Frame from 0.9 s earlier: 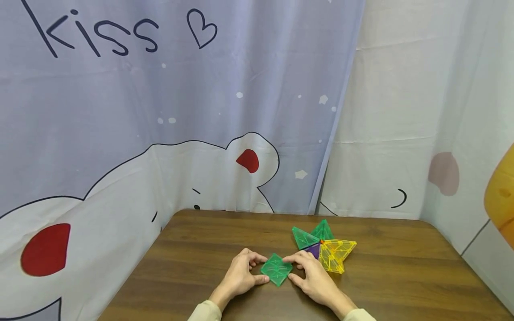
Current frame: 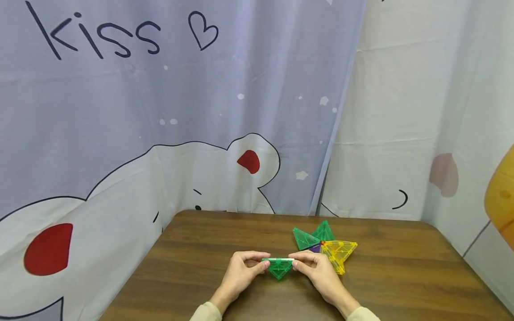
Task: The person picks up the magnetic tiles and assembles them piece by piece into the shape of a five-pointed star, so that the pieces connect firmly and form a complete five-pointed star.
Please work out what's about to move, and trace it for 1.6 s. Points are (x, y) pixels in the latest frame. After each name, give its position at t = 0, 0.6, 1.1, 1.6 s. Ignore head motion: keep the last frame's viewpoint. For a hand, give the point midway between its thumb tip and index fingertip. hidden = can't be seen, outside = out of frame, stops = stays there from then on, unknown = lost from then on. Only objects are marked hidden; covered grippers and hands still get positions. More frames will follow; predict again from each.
green magnetic tile pair: (279, 267) (292, 260) (306, 255) (309, 253)
left hand: (267, 258) (276, 255) (290, 251) (296, 253)
right hand: (287, 257) (299, 246) (338, 224) (338, 239)

